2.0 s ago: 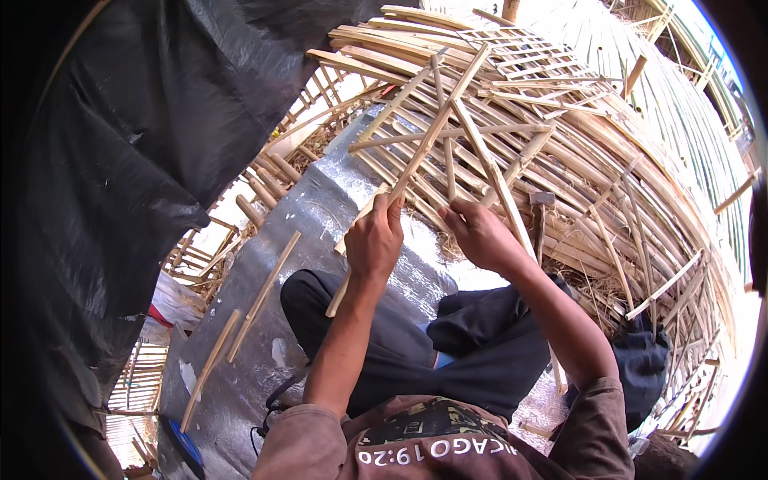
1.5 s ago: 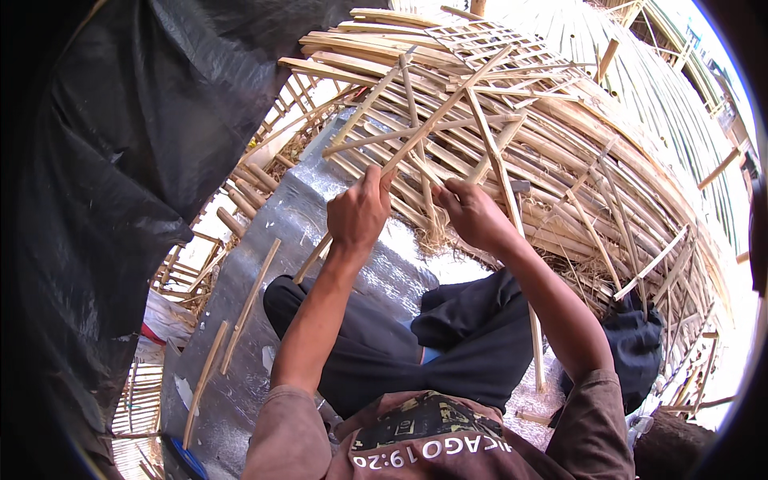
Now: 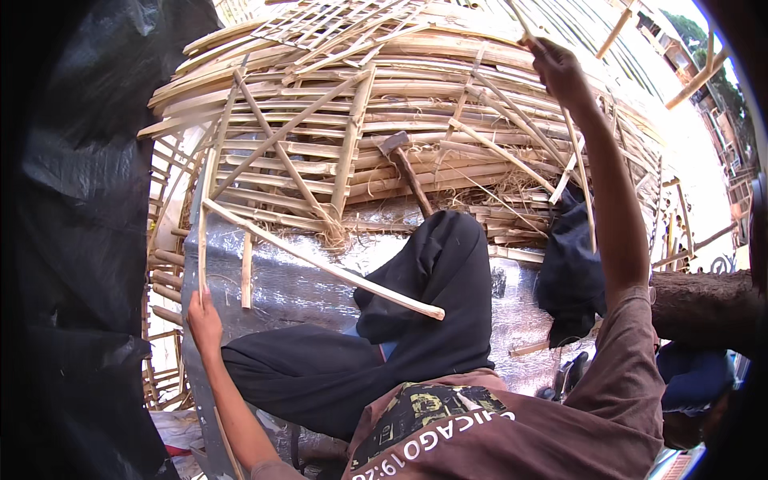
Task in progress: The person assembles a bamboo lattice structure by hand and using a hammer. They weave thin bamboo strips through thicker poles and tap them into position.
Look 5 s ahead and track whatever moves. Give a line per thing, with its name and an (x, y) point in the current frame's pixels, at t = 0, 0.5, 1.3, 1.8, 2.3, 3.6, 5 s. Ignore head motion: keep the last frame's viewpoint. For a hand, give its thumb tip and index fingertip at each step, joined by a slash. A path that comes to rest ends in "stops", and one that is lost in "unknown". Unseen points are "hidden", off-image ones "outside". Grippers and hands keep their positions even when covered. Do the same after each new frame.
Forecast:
long flat bamboo slat: (203, 264) (192, 297) (191, 290) (210, 302) (228, 319) (245, 302) (240, 308)
pale bamboo slat: (314, 262) (301, 293) (278, 265) (307, 237) (343, 221) (330, 259) (355, 241)
thin bamboo strip: (566, 118) (583, 108) hidden hidden hidden hidden hidden
left hand: (204, 290)/(207, 302) (199, 323)/(203, 338) (204, 320)/(223, 334) (225, 337)/(234, 349) (237, 343)/(241, 354) (262, 335)/(275, 342) (261, 346)/(261, 351)
right hand: (530, 41)/(518, 44) (535, 76)/(532, 64) (302, 287)/(302, 266) (341, 252)/(340, 238) (364, 231)/(370, 222) (363, 266)/(369, 287) (370, 254)/(396, 239)

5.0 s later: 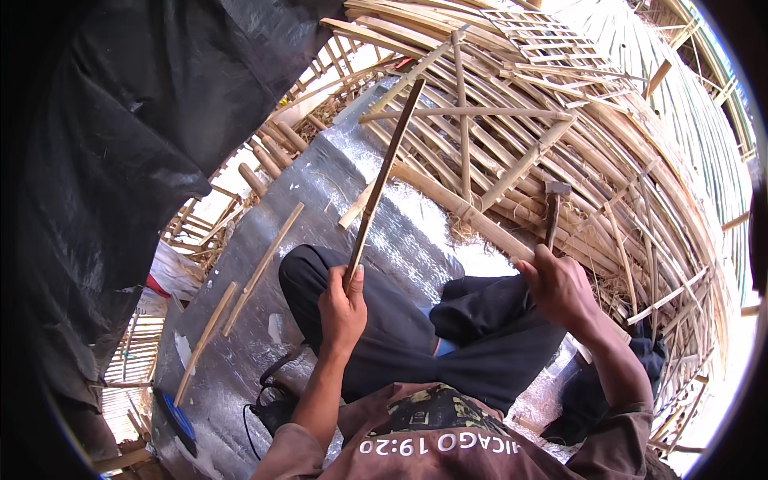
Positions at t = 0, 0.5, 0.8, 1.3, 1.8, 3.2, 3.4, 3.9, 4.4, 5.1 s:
long flat bamboo slat: (365, 226) (381, 240) (382, 242) (383, 250) (390, 250) (387, 251) (378, 244) (371, 235) (359, 230) (386, 263)
pale bamboo slat: (514, 247) (529, 261) (524, 278) (534, 267) (506, 292) (508, 304) (503, 296) (488, 280) (451, 282) (528, 285)
left hand: (359, 271)/(351, 274) (361, 278)/(350, 279) (347, 280)/(338, 278) (349, 283)/(343, 288) (359, 281)/(352, 286) (363, 281)/(351, 282) (358, 277)/(348, 278) (352, 272)/(345, 278) (348, 274)/(345, 283) (354, 295)/(346, 302)
right hand: (520, 266)/(542, 269) (547, 278)/(563, 302) (558, 293)/(574, 322) (552, 283)/(568, 288) (526, 314)/(535, 345) (527, 317)/(536, 345) (519, 308)/(520, 330) (498, 299)/(506, 302) (458, 303)/(464, 313) (543, 288)/(546, 315)

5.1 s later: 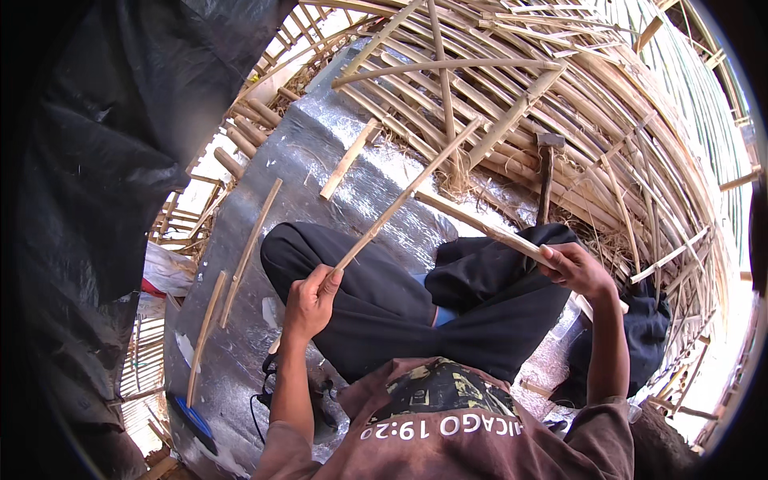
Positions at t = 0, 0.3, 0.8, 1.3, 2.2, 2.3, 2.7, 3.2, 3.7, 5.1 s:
long flat bamboo slat: (371, 233) (240, 227) (361, 234) (389, 234) (437, 237) (433, 237) (443, 243) (447, 244) (445, 246) (444, 251)
pale bamboo slat: (528, 248) (553, 229) (601, 232) (613, 209) (606, 210) stops
left hand: (340, 272)/(333, 279) (265, 263)/(281, 277) (347, 276)/(345, 291) (370, 281)/(363, 292) (410, 294)/(402, 304) (410, 293)/(401, 303) (423, 297)/(416, 310) (426, 298)/(420, 314) (429, 294)/(419, 312) (423, 301)/(418, 323)
right hand: (543, 248)/(548, 278) (576, 241)/(576, 277) (604, 234)/(596, 246) (608, 200)/(617, 197) (455, 208)/(458, 224) (452, 204)/(456, 221) (455, 209)/(464, 217) (461, 207)/(471, 213) (457, 215)/(467, 221) (463, 210)/(478, 201)

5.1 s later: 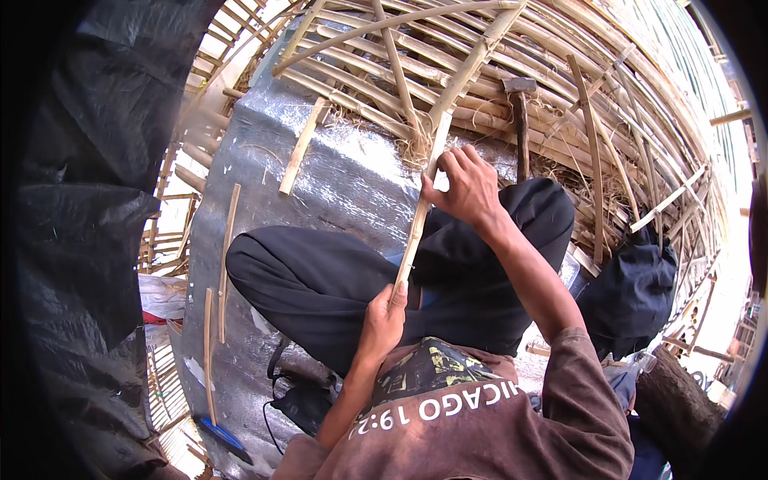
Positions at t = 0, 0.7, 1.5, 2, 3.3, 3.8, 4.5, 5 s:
left hand: (404, 285)/(404, 308) (399, 287)/(403, 308) (403, 297)/(406, 314) (402, 295)/(404, 314) (400, 278)/(396, 295) stops
right hand: (431, 179)/(446, 166) (416, 187)/(434, 170) (429, 191)/(447, 180) (428, 192)/(439, 182) (422, 189)/(431, 193) (415, 192)/(424, 196) (418, 192)/(427, 197) (417, 179)/(428, 196)

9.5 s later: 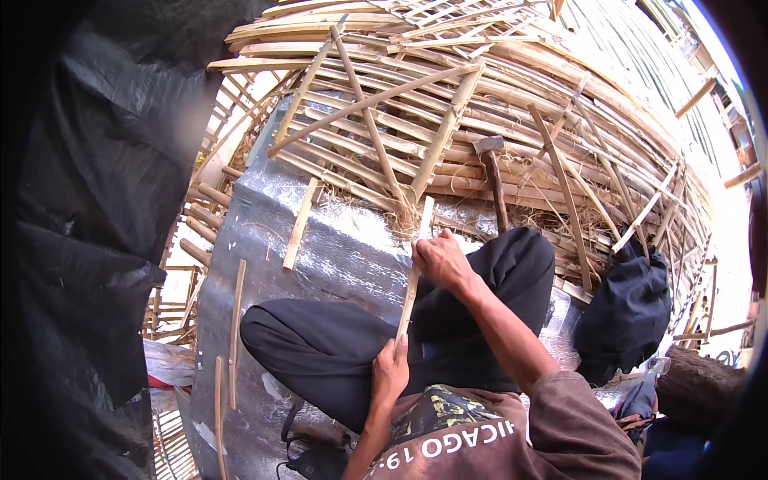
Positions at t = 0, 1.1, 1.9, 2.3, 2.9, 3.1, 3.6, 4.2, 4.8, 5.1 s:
long flat bamboo slat: (410, 295) (411, 304) (427, 336) (411, 308) (411, 272) (402, 276) (398, 280) (405, 277) (414, 275) (410, 266)
left hand: (403, 338)/(401, 352) (401, 350)/(399, 368) (396, 386)/(395, 403) (393, 361)/(393, 378) (406, 313)/(409, 321) (399, 313)/(406, 322) (395, 314)/(403, 328) (405, 316)/(409, 317) (414, 315)/(412, 317) (408, 310)/(410, 311)
right hand: (413, 249)/(424, 256) (410, 266)/(426, 253) (444, 311)/(457, 290) (438, 282)/(445, 269) (411, 286)/(422, 295) (402, 288)/(414, 296) (399, 289)/(409, 294) (413, 277)/(406, 293) (411, 283)/(406, 284) (412, 284)/(404, 274)

